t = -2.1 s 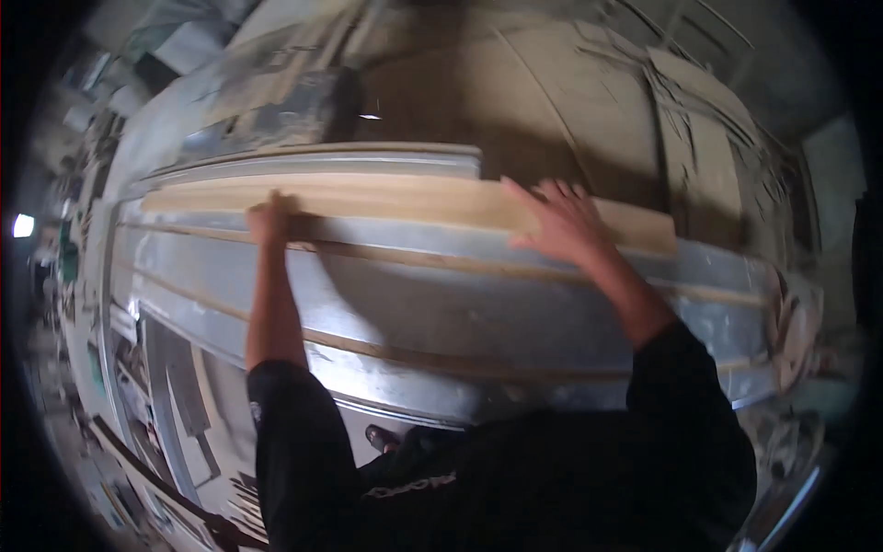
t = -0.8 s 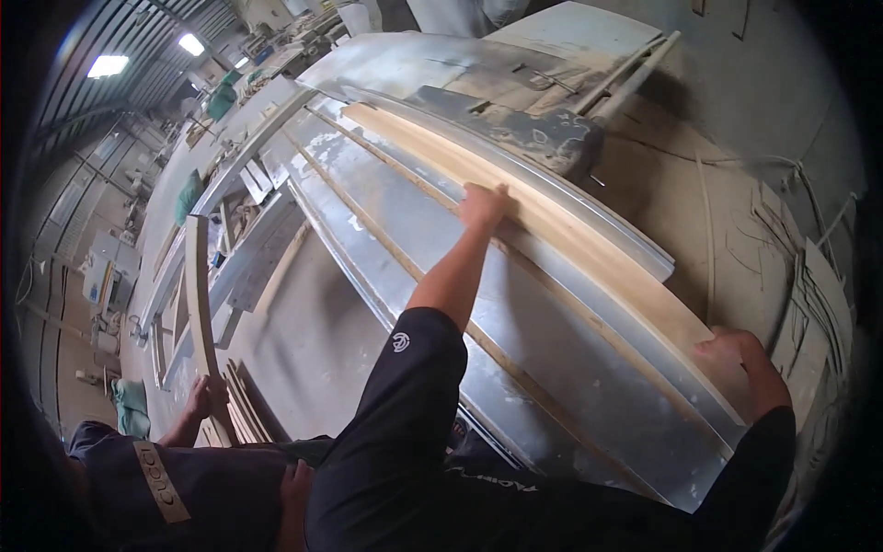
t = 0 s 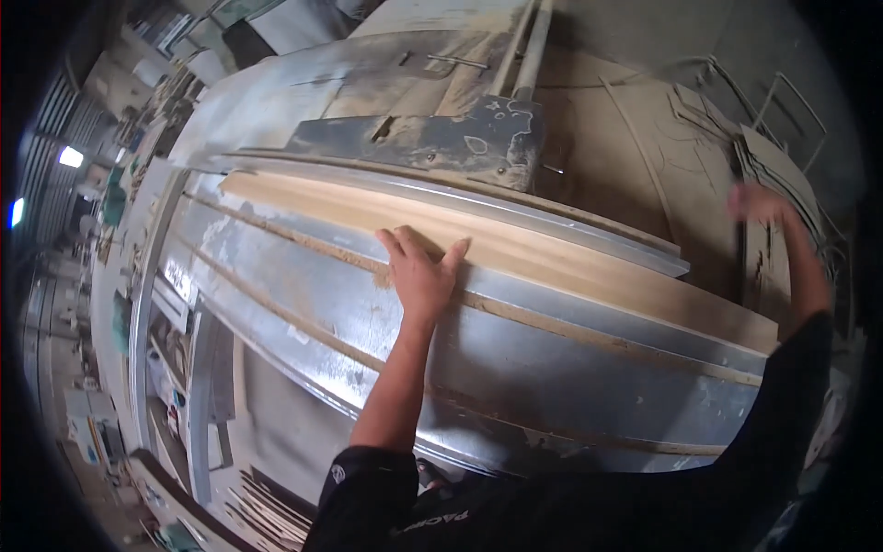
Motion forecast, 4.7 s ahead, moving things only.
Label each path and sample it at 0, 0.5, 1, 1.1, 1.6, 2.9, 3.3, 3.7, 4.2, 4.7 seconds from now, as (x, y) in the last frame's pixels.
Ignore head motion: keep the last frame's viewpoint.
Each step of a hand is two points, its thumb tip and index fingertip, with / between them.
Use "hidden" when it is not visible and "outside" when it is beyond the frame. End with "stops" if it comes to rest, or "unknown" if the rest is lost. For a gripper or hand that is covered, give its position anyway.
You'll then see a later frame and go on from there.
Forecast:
long light wooden plank: (483, 246) (428, 215) (428, 215) (428, 215) (428, 215) (544, 244) (532, 244) (543, 252) (550, 251) (629, 288)
metal C-clamp: (436, 66) (436, 66) (462, 74) (478, 61) (784, 259) (695, 424) stops
left hand: (470, 247)/(408, 228) (471, 262)/(403, 236) (471, 265)/(402, 235) (473, 263)/(408, 236) (452, 235)/(402, 224) (457, 220)/(409, 216) (453, 225)/(399, 219) (438, 221)/(385, 217) (442, 210)/(403, 209) (697, 432)/(709, 409)
right hand: (733, 210)/(736, 211) (478, 82)/(476, 57) (500, 74)/(503, 70) (511, 57)/(518, 55) (835, 278)/(839, 247) (752, 349)/(763, 303) (741, 353)/(746, 308) (736, 351)/(741, 309) (736, 355)/(742, 314) (722, 342)/(725, 301)

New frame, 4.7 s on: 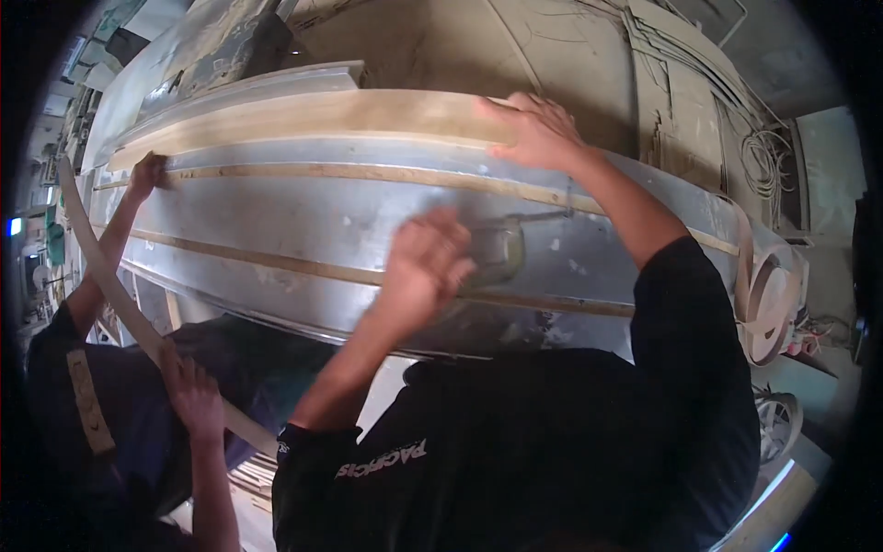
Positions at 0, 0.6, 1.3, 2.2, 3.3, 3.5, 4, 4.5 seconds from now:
long light wooden plank: (304, 115) (344, 114) (412, 112) stops
metal C-clamp: (504, 248) (478, 228) (497, 41) (558, 37) (529, 79) (521, 75) (558, 74) (554, 73)
left hand: (462, 263)/(459, 226) (452, 261)/(454, 237) outside (590, 41)/(589, 17) (574, 45)/(561, 45) (558, 40)/(543, 35) (587, 99)/(607, 52) (610, 47)/(586, 27)
right hand: (498, 152)/(483, 103) (499, 141)/(469, 99) (569, 33)/(545, 13) (581, 38)/(561, 39) (527, 37)/(534, 70) (526, 41)/(526, 70) (558, 14)/(545, 10) (570, 23)/(551, 28)

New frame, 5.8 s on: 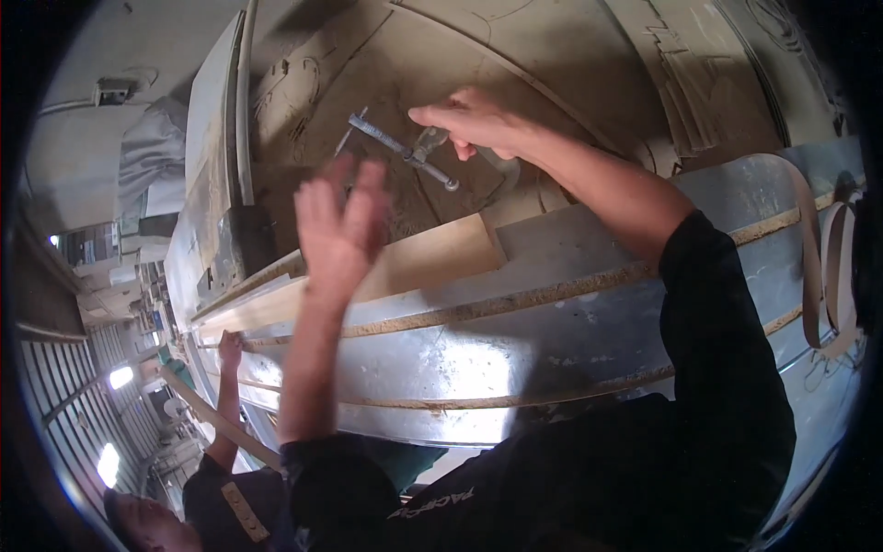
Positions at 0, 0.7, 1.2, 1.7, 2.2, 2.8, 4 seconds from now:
metal C-clamp: (430, 149) (395, 202) (405, 183) (427, 193) (405, 236) (405, 251) (420, 244)
left hand: (375, 201)/(377, 165) (342, 184)/(330, 150) (365, 211)/(331, 170) (389, 266)/(381, 230) (319, 203)/(321, 227) (392, 295)/(387, 245) (349, 230)/(327, 221)
right hand: (414, 116)/(454, 133) (382, 173)/(414, 171) (394, 146)/(421, 146) (396, 149)/(422, 149) (385, 204)/(417, 198) (390, 206)/(422, 203) (397, 206)/(433, 199)

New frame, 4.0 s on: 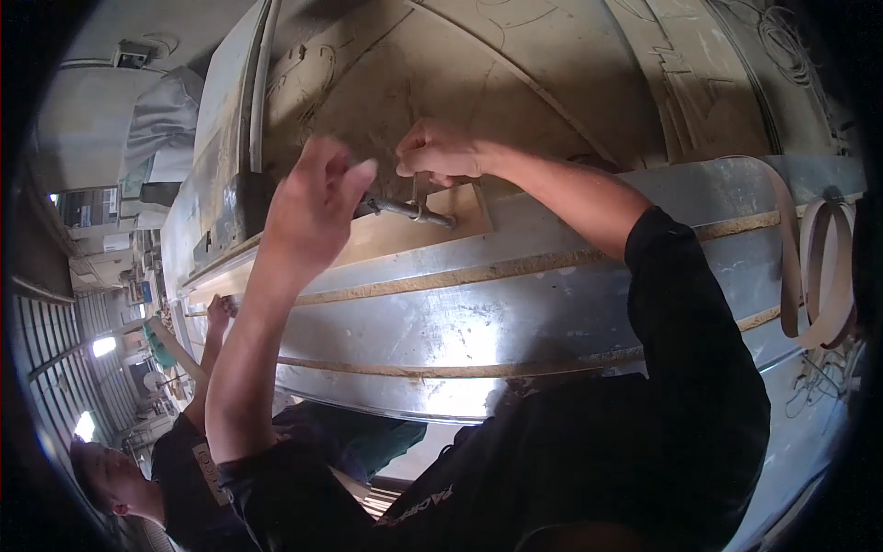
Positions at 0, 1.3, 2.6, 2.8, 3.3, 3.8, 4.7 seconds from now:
metal C-clamp: (417, 201) (409, 210) (413, 212) (415, 213) (415, 212) (414, 215) (443, 213)
left hand: (358, 176)/(340, 168) (368, 173)/(350, 165) (400, 198)/(408, 154) (374, 235)/(399, 206) (411, 249)/(386, 248) (329, 203)/(338, 179) (396, 237)/(435, 197)
right hand: (400, 171)/(433, 167) (395, 174)/(419, 182) (393, 173)/(417, 180) (396, 179)/(431, 172) (396, 179)/(432, 175) stops

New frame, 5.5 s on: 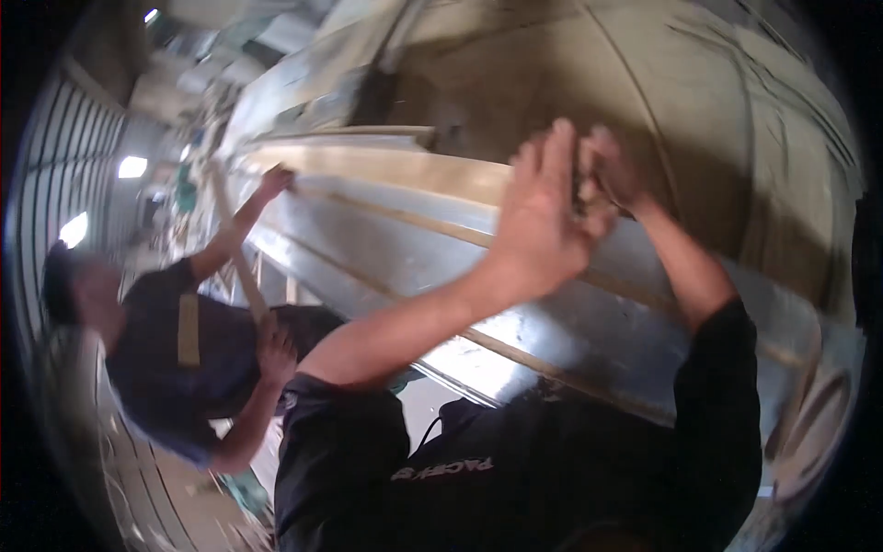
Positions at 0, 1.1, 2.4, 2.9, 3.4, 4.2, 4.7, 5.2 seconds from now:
left hand: (606, 209)/(575, 133) (612, 217)/(575, 190) (601, 175)/(589, 149) (612, 199)/(610, 160) (623, 178)/(609, 176) (625, 214)/(610, 210) (623, 226)/(608, 218) (621, 233)/(609, 220)
right hand: (593, 127)/(590, 166) (610, 127)/(605, 172) (614, 137)/(607, 161) (621, 128)/(614, 158) (602, 152)/(601, 175) (593, 176)/(603, 170) (661, 239)/(657, 243) (622, 183)/(629, 194)

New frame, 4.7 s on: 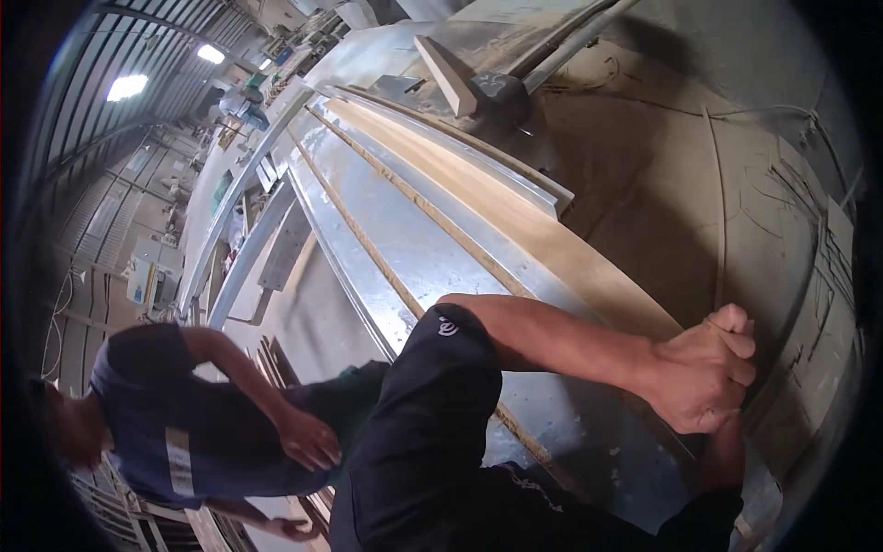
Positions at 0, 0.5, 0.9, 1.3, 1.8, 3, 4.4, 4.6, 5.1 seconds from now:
left hand: (722, 414)/(714, 401) (715, 418)/(713, 402) (712, 411)/(707, 398) (710, 414)/(707, 399) (635, 373)/(655, 337) (358, 416)/(362, 420) (306, 435)/(311, 437) (278, 432)/(284, 435) (240, 425)/(245, 428)
right hand: (712, 403)/(706, 402) (704, 333)/(702, 344) (708, 323)/(706, 337) (710, 328)/(707, 344) (763, 326)/(738, 320) (317, 386)/(318, 376) (243, 346)/(245, 345) (229, 354)/(232, 353) (191, 355)/(195, 354)

